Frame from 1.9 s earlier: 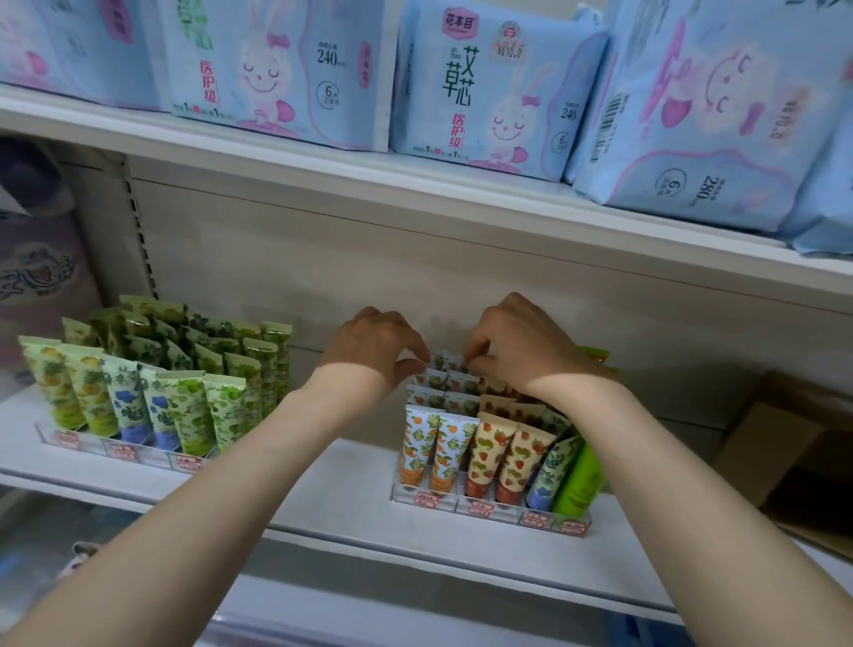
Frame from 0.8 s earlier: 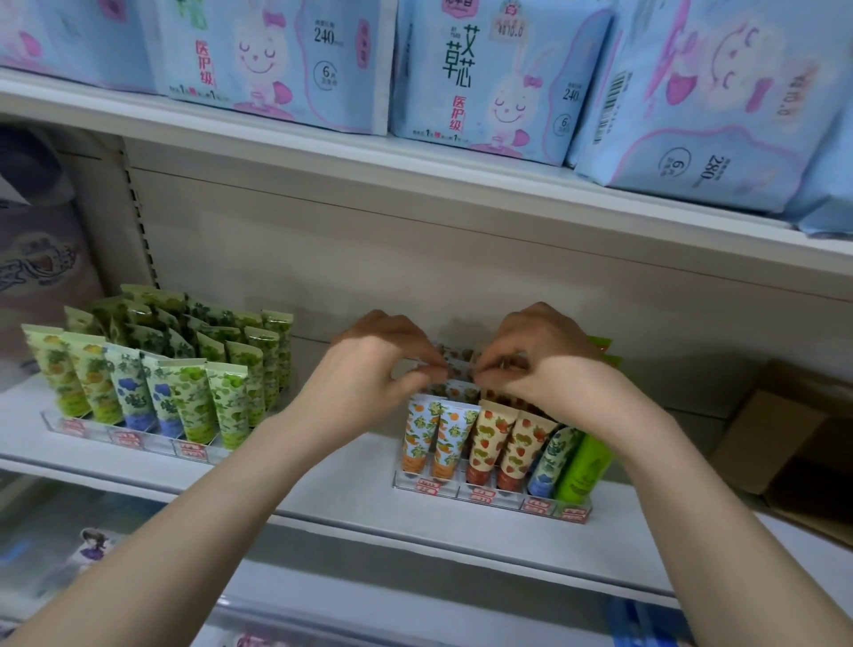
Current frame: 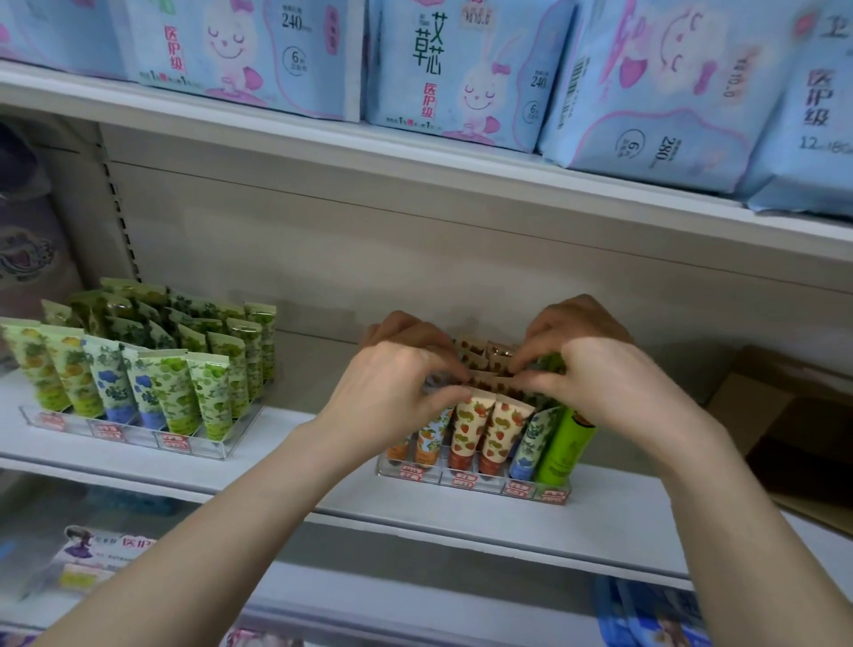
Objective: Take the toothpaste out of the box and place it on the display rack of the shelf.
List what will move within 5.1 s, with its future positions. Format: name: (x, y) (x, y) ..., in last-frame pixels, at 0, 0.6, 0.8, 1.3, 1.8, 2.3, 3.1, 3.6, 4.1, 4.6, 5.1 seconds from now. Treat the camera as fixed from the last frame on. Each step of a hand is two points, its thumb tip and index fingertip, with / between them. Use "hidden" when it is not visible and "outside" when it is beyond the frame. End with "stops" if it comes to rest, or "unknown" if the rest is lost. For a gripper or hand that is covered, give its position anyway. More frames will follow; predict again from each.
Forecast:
left hand: (471, 393)/(463, 380) (486, 399)/(474, 381) (509, 397)/(498, 379) (550, 421)/(538, 409) (551, 400)/(539, 400) (551, 381)/(555, 377) (536, 331)/(544, 336) (540, 348)/(538, 348) (538, 345)/(544, 348) (555, 384)/(545, 380) (554, 379)/(542, 377)
right hand: (503, 376)/(503, 374) (509, 385)/(509, 384) (558, 376)/(551, 373) (580, 419)/(566, 379) (588, 413)/(579, 368) (581, 404)/(574, 368) (592, 378)/(583, 357) (593, 367)/(580, 354) (593, 374)/(583, 363) (589, 378)/(583, 366) (593, 389)/(583, 368)

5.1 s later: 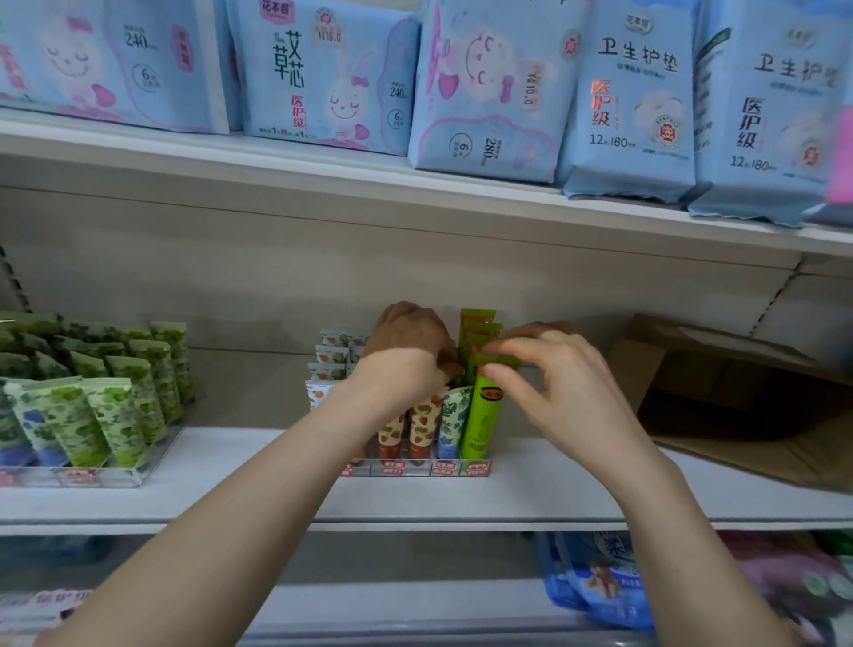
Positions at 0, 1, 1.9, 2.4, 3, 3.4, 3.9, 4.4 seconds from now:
left hand: (464, 362)/(456, 362) (416, 350)/(411, 353) (412, 356)/(417, 357) (415, 353)/(412, 353) (412, 353)/(401, 364) (412, 353)/(414, 355) (412, 356)/(420, 339) (390, 464)/(395, 450)
right hand: (487, 365)/(480, 348) (440, 352)/(440, 356) (453, 362)/(445, 347) (453, 359)/(444, 346) (453, 358)/(443, 347) (454, 358)/(445, 346) (471, 343)/(471, 310) (417, 471)/(414, 449)

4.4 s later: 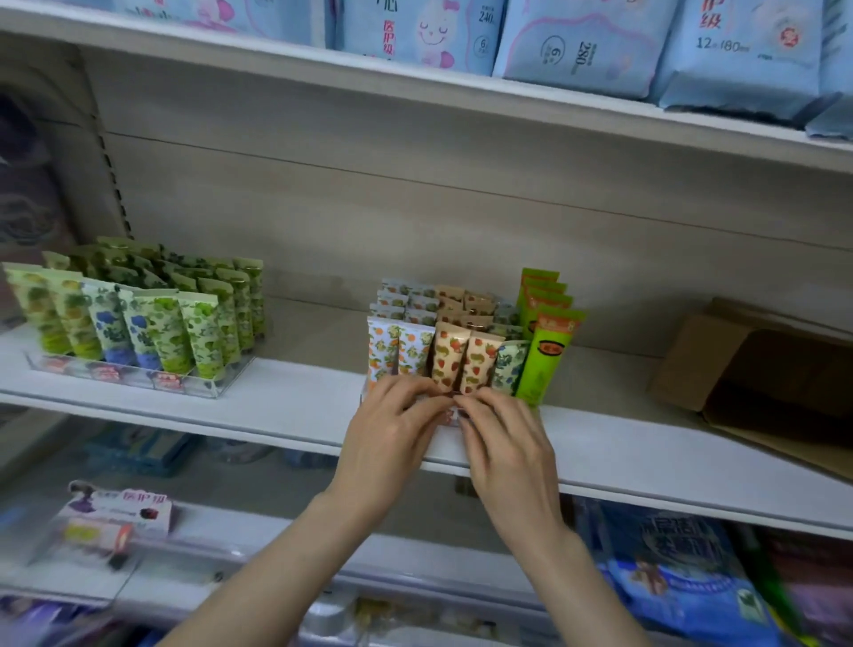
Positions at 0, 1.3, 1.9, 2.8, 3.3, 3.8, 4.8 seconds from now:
left hand: (441, 405)/(446, 395) (411, 410)/(418, 395) (397, 404)/(396, 389) (384, 386)/(364, 361) (391, 383)/(375, 349) (392, 385)/(388, 361) (389, 392)/(381, 360)
right hand: (466, 415)/(464, 395) (449, 423)/(449, 398) (457, 421)/(460, 398) (516, 413)/(544, 395) (499, 406)/(523, 385) (500, 406)/(516, 393) (500, 421)/(539, 382)

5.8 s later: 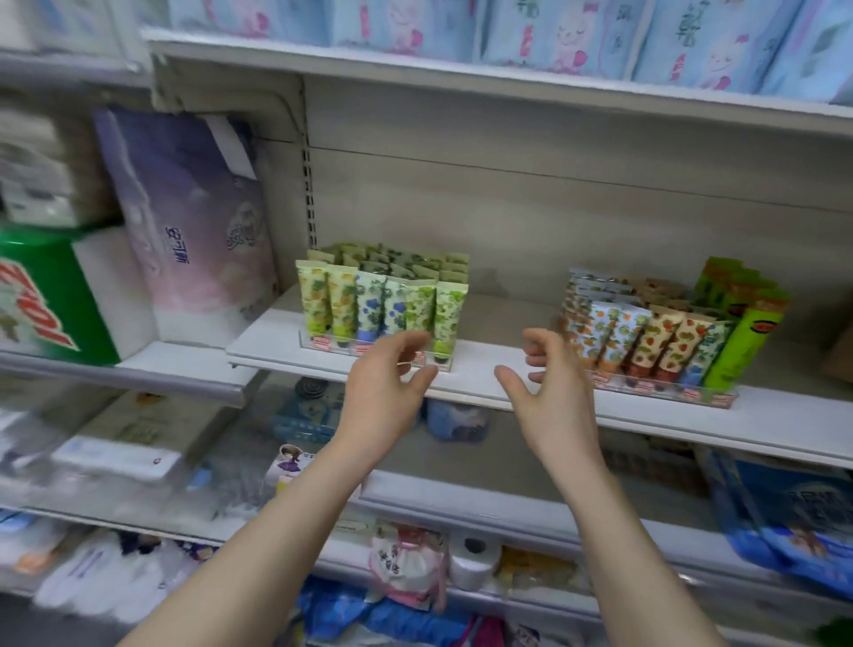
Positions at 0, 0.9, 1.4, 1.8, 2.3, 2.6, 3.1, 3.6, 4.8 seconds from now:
left hand: (432, 365)/(428, 334) (395, 372)/(412, 345) (393, 377)/(407, 346) (396, 309)/(403, 292) (398, 346)/(406, 341) (401, 354)/(408, 347) (409, 358)/(414, 349) (419, 336)/(428, 327) (367, 350)/(374, 339)
right hand: (501, 368)/(521, 334) (433, 373)/(435, 349) (432, 367)/(432, 346) (430, 291)/(434, 268) (428, 279)/(432, 281) (429, 276)/(431, 277) (426, 331)/(428, 329) (465, 301)/(467, 271) (397, 361)/(397, 344)

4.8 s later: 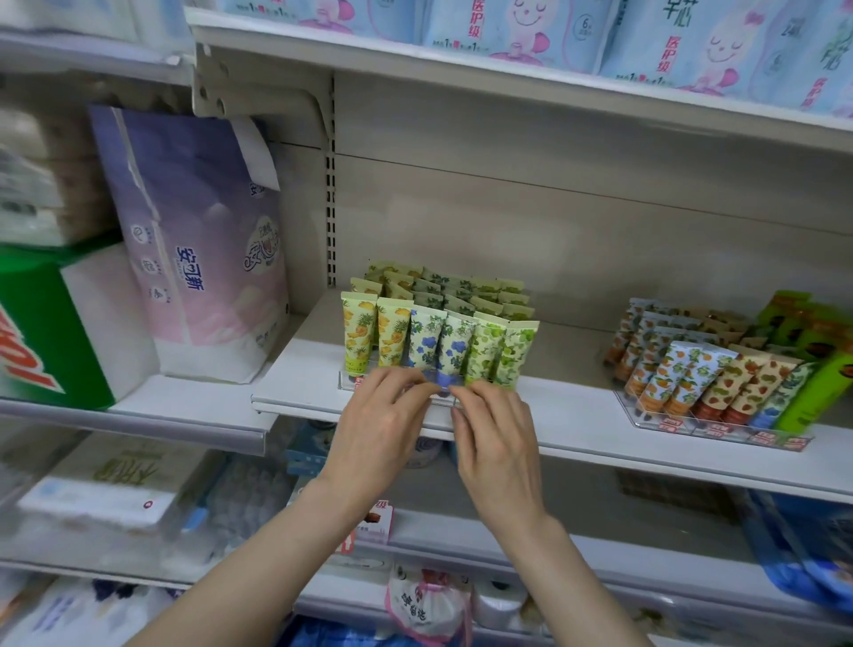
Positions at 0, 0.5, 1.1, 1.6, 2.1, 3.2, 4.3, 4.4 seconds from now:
left hand: (425, 396)/(431, 383) (417, 393)/(419, 379) (396, 389)/(402, 374) (388, 389)/(393, 371) (365, 380)/(312, 322) (348, 357)/(356, 354) (361, 358)/(361, 332) (361, 358)/(362, 332)
right hand: (461, 410)/(458, 389) (447, 407)/(448, 383) (424, 401)/(425, 377) (417, 400)/(418, 376) (492, 402)/(523, 381) (498, 383)/(510, 371) (482, 375)/(500, 361) (482, 376)/(500, 362)

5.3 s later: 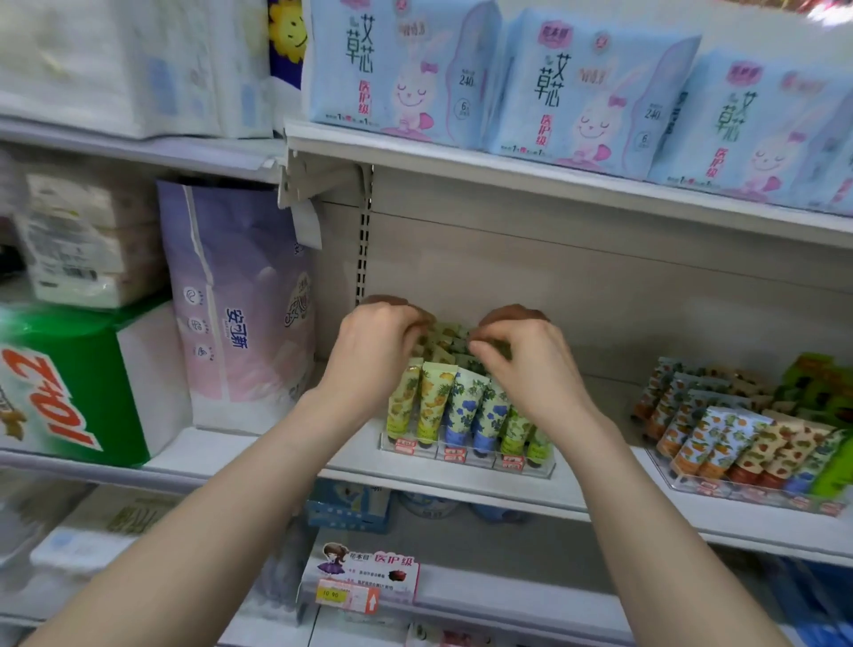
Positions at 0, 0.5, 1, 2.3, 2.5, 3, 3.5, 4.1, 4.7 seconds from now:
left hand: (422, 322)/(431, 318) (407, 321)/(422, 318) (403, 317)/(412, 316) (432, 321)/(441, 321) (446, 327)/(452, 327) (433, 326)/(450, 327) (444, 321)/(457, 322) (466, 312)/(470, 309) (454, 321)/(465, 324)
right hand: (472, 340)/(467, 338) (442, 342)/(438, 344) (458, 319)/(447, 323) (496, 338)/(484, 338) (493, 341)/(483, 345) (478, 341)/(469, 342) (506, 327)/(494, 329) (493, 327)/(488, 328) (496, 324)/(490, 329)

